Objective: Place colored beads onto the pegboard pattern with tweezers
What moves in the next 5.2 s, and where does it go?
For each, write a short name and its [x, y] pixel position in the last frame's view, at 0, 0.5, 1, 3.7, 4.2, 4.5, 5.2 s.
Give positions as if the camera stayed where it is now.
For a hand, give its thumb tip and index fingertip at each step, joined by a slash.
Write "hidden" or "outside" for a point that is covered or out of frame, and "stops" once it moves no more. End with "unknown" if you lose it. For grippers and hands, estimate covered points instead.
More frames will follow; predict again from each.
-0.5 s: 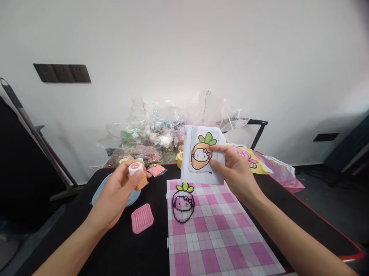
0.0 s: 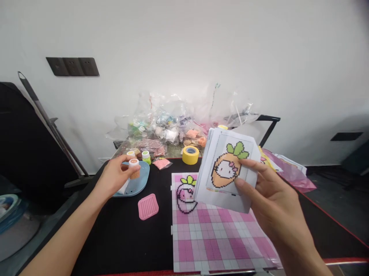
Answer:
paper stack with carrot kitty pattern: [227, 170] [213, 192] [223, 201] [198, 209] [196, 229] [195, 239] [196, 250]
small bottle of orange beads: [135, 170] [136, 176] [136, 180] stops
white bottle cap with orange label: [134, 163] [134, 170] [134, 173] stops
left hand: [144, 164]/[138, 162] [141, 173]/[140, 164] [126, 196]/[130, 197] unknown
right hand: [238, 177]/[240, 161] [229, 200]/[228, 180] [236, 206]/[233, 186] [216, 225]/[231, 195] [202, 259]/[207, 208] [199, 269]/[204, 214] [199, 275]/[203, 221]

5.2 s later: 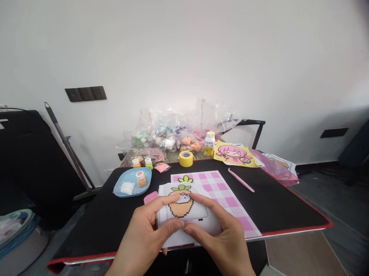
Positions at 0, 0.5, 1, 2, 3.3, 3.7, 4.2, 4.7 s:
paper stack with carrot kitty pattern: [183, 211] [183, 210] [183, 210] [183, 210] [183, 199] stops
left hand: [188, 214]/[184, 196] [187, 216]/[183, 194] [187, 217]/[183, 194] [187, 217]/[181, 196] [184, 215]/[183, 199] [182, 218]/[178, 195] [181, 211]/[176, 192] [180, 211]/[173, 190]
right hand: [184, 222]/[189, 196] [184, 223]/[190, 197] [183, 223]/[190, 197] [184, 222]/[189, 197] [185, 216]/[190, 199] [188, 211]/[188, 195] stops

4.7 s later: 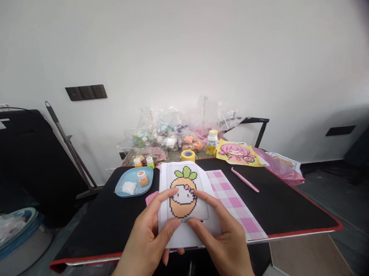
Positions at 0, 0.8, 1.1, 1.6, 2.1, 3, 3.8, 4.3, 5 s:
paper stack with carrot kitty pattern: [184, 202] [184, 214] [184, 216] [185, 219] [184, 213] [186, 202] [185, 202] [185, 201] [187, 194]
left hand: [183, 213]/[176, 190] [183, 216]/[182, 203] [183, 216]/[183, 201] [185, 218]/[186, 208] [185, 216]/[181, 206] [184, 214]/[166, 182] [179, 213]/[166, 185] [180, 213]/[169, 185] [178, 210]/[171, 180]
right hand: [191, 215]/[193, 195] [191, 217]/[193, 197] [191, 218]/[193, 198] [191, 219]/[193, 199] [191, 219]/[193, 199] [192, 217]/[198, 194] [202, 201]/[196, 186] [200, 199]/[197, 186] [203, 195]/[204, 177]

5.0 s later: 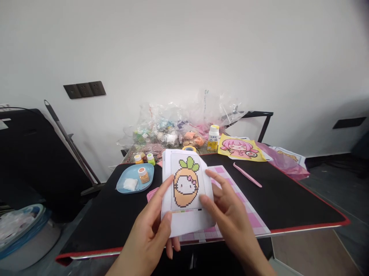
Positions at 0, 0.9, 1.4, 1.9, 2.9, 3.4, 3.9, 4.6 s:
paper stack with carrot kitty pattern: [186, 190] [192, 148] [190, 152] [189, 151] [189, 151] [189, 151] [192, 148] [189, 152]
small bottle of orange beads: [144, 177] [144, 176] [157, 172] [170, 175] [168, 177] stops
white bottle cap with orange label: [142, 171] [143, 170] [154, 163] [171, 168] [170, 170] [169, 170] [171, 172] [172, 173]
left hand: [177, 207]/[171, 176] [149, 173]/[145, 169] [161, 163]/[160, 165] [180, 177]/[174, 168] [176, 176]/[173, 172] [175, 176]/[173, 170] [177, 178]/[175, 172] [177, 179]/[175, 173]
right hand: [203, 192]/[205, 172] [197, 156]/[201, 148] [200, 153]/[205, 146] [198, 155]/[203, 152] [199, 160]/[202, 159] [200, 164]/[198, 156] [200, 163]/[198, 159] [199, 161]/[202, 160]

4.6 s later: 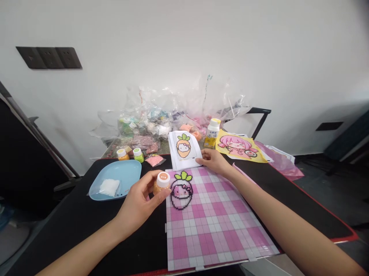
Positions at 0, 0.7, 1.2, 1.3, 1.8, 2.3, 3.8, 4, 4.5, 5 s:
small bottle of orange beads: [161, 188] [161, 189] [161, 189] [160, 189] [161, 188] [161, 189] [158, 195] [160, 199] [157, 204] [161, 199]
white bottle cap with orange label: [164, 179] [164, 179] [164, 180] [164, 180] [165, 180] [164, 180] [166, 189] [169, 192] [188, 193] [214, 194]
left hand: [171, 187]/[168, 178] [171, 188]/[168, 178] [170, 189]/[168, 179] [171, 189]/[168, 180] [171, 189]/[169, 179] [172, 188]/[169, 179] [174, 197]/[167, 179] [175, 201]/[169, 180] [177, 209]/[174, 182] [175, 202]/[174, 198]
right hand: [196, 161]/[198, 159] [195, 163]/[192, 158] [195, 163]/[194, 153] [195, 159]/[195, 154] [195, 161]/[195, 157] [194, 164]/[192, 156] [164, 190]/[171, 188] [166, 197]/[168, 197] [173, 207]/[160, 214] [207, 199]/[205, 193]

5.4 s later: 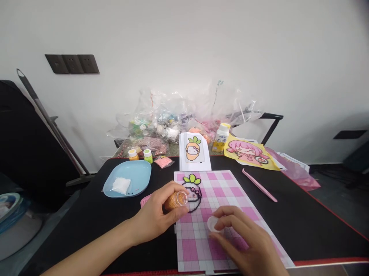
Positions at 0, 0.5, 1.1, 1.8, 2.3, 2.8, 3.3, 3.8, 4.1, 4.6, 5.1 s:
small bottle of orange beads: [175, 201] [183, 214] [183, 223] [181, 227] [186, 227] [186, 228] [187, 229] stops
white bottle cap with orange label: [214, 224] [201, 230] [196, 232] [194, 233] stops
left hand: [190, 206]/[189, 198] [196, 228]/[200, 215] [199, 239]/[203, 225] [194, 238]/[198, 231] [192, 237]/[196, 232] [189, 234]/[193, 235] [188, 232]/[192, 234] [189, 234]/[191, 238] [189, 234]/[192, 239] stops
right hand: [215, 230]/[218, 234] [201, 235]/[203, 224] [199, 234]/[202, 210] [198, 235]/[202, 208] [197, 237]/[202, 207] stops

